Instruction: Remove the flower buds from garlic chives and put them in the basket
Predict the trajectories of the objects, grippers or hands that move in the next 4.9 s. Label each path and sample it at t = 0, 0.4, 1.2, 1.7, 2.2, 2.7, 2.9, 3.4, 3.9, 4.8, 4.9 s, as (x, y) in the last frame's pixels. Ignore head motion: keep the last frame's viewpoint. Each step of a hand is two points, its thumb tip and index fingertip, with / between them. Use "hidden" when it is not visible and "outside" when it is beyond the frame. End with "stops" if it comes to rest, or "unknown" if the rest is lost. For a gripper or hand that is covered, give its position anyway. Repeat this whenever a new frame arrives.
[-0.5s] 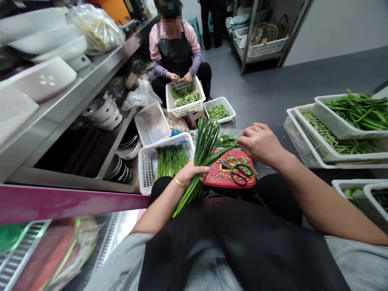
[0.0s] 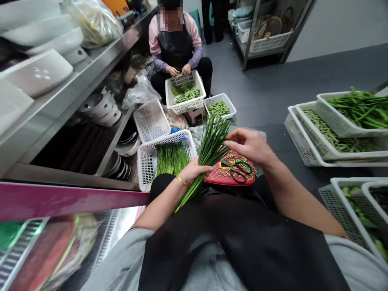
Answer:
right hand: (225, 142)/(230, 139) (226, 156)/(229, 158) (220, 148)/(224, 151) (234, 144)/(235, 146) (222, 145)/(230, 149) (231, 161)/(234, 163) (256, 140)/(252, 148) (225, 151)/(231, 156) (255, 142)/(251, 149) (243, 160)/(243, 163) (242, 158)/(243, 160)

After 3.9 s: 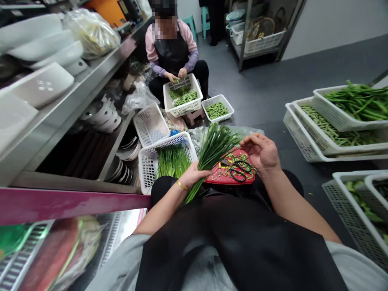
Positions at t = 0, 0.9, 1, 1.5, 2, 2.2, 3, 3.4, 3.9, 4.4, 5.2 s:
bunch of green garlic chives: (207, 156) (205, 158) (207, 158) (212, 160) (210, 160) (208, 161) (210, 157) (215, 157) (208, 146) (207, 150) (214, 154)
left hand: (216, 174)/(208, 174) (214, 174)/(209, 174) (215, 175)/(208, 175) (218, 179)/(210, 179) (217, 179)/(209, 179) (215, 179)/(209, 178) (216, 176)/(212, 175) (215, 171)/(219, 163) (207, 158)/(208, 145) (205, 161)/(206, 147) (210, 165)/(213, 152)
right hand: (249, 139)/(246, 147) (239, 158)/(240, 161) (238, 156)/(239, 158) (241, 139)/(243, 130) (231, 146)/(229, 146) (235, 148)/(231, 148) (233, 135)/(236, 139) (251, 129)/(251, 128) (245, 153)/(239, 154) (247, 159)/(242, 154) (241, 153)/(239, 154)

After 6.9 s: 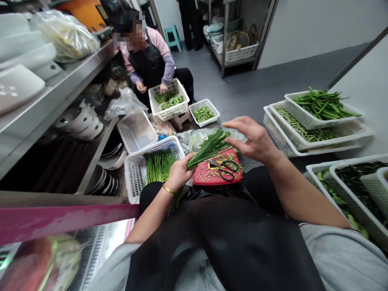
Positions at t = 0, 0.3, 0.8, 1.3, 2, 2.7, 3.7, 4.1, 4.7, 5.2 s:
bunch of green garlic chives: (200, 154) (195, 155) (197, 156) (200, 158) (202, 158) (205, 160) (207, 159) (200, 143) (208, 133) (189, 151)
left hand: (196, 166)/(198, 155) (196, 166)/(197, 162) (197, 167)/(199, 162) (199, 170)/(201, 158) (200, 169)/(202, 156) (197, 170)/(201, 156) (198, 170)/(203, 156) (196, 156)/(194, 144) (204, 152)/(197, 133) (199, 172)/(202, 166)
right hand: (227, 138)/(224, 131) (229, 144)/(227, 145) (246, 126)/(244, 131) (218, 150)/(218, 146) (224, 142)/(225, 144) (262, 123)/(259, 133) (286, 120)/(279, 130) (213, 159)/(215, 153) (196, 131)/(197, 130) (192, 149)/(194, 148)

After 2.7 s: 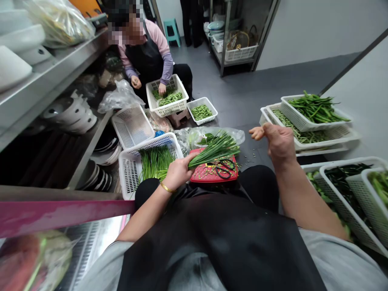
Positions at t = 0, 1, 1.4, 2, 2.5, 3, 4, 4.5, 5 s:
bunch of green garlic chives: (203, 157) (205, 156) (198, 140) (208, 130) (189, 147) (192, 153) stops
left hand: (195, 167)/(199, 153) (196, 167)/(201, 153) (195, 153)/(192, 140) (203, 149)/(197, 130) (198, 168)/(200, 163) (199, 172)/(196, 170) (200, 174)/(195, 173) stops
right hand: (262, 121)/(258, 131) (287, 118)/(280, 128) (213, 156)/(215, 150) (196, 127)/(197, 126) (192, 146)/(194, 144) (210, 136)/(212, 123) (222, 136)/(221, 137) (230, 134)/(232, 138) (222, 133)/(219, 130)

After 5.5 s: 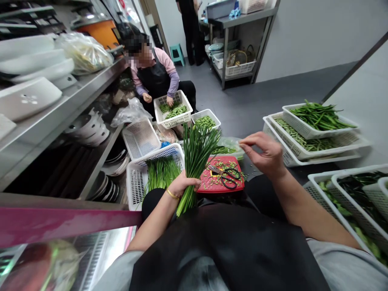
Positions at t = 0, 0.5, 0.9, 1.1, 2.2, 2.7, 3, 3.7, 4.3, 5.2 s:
bunch of green garlic chives: (195, 166) (195, 165) (187, 166) (188, 165) (189, 167) (190, 171) (186, 169) (196, 170) stops
left hand: (201, 183)/(197, 184) (203, 180)/(198, 182) (195, 179)/(191, 181) (196, 181)/(195, 180) (196, 188)/(198, 183) (195, 195)/(200, 187) (190, 190)/(195, 181) (201, 193)/(198, 189) stops
right hand: (239, 149)/(235, 148) (219, 151)/(217, 152) (231, 157)/(230, 158) (232, 150)/(228, 149) (219, 148)/(226, 148) (251, 211)/(252, 203) (257, 202)/(251, 196) (241, 139)/(236, 146) (221, 157)/(222, 150) (219, 155)/(221, 152)

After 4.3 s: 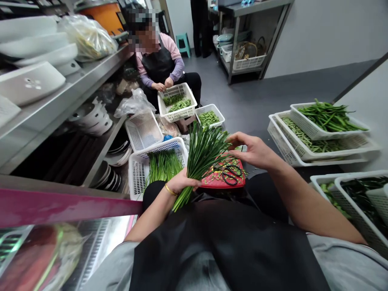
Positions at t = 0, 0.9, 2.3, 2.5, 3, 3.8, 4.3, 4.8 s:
right hand: (226, 152)/(226, 146) (224, 150)/(225, 147) (226, 141)/(227, 145) (223, 149)/(226, 151) (221, 146)/(226, 149) (231, 149)/(225, 145) (225, 135)/(226, 138) (223, 132)/(222, 122)

